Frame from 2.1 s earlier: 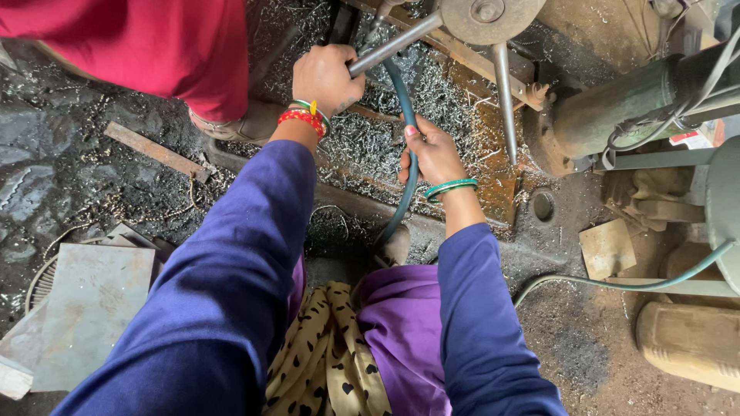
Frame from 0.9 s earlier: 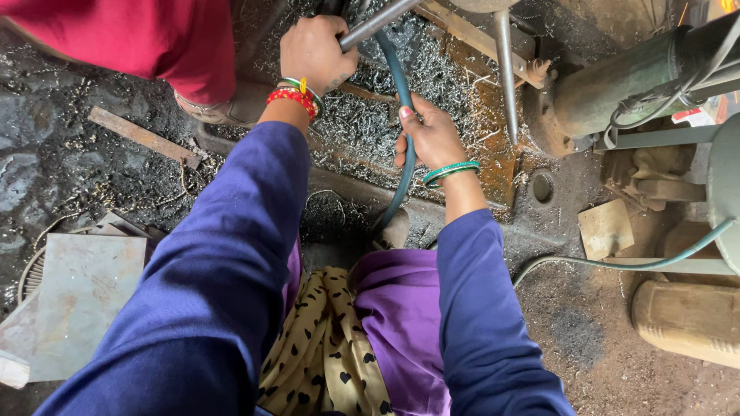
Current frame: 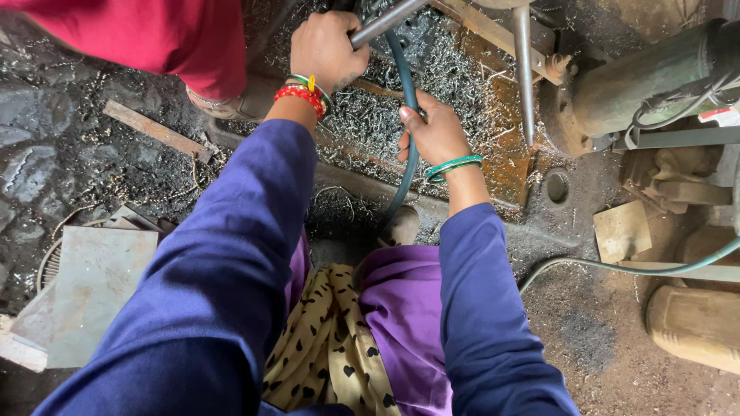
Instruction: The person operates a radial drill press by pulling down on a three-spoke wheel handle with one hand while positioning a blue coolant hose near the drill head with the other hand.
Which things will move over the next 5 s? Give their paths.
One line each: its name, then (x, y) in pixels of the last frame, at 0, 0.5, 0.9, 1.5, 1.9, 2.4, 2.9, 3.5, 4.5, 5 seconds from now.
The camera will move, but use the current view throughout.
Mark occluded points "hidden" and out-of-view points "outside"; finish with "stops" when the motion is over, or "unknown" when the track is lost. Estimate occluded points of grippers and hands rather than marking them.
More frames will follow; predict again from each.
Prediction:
three-spoke metal wheel handle: (388, 18) (387, 20) (380, 22) (376, 24) (375, 26) (374, 26) (373, 26) (370, 29) (367, 33) (367, 34)

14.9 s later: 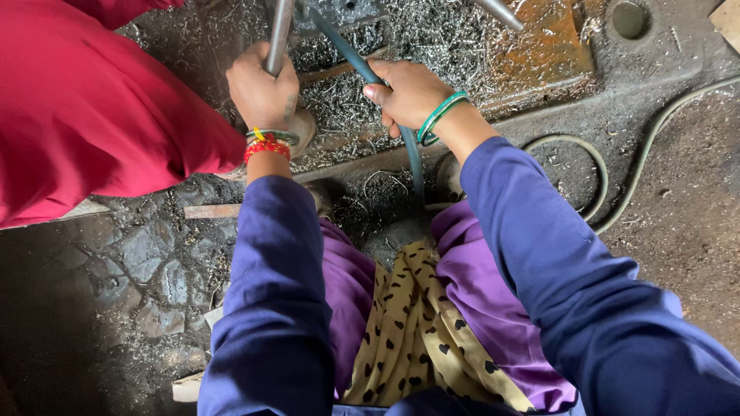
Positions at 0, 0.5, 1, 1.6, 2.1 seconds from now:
three-spoke metal wheel handle: (281, 29) (281, 30) (280, 36) (280, 46) (282, 55)

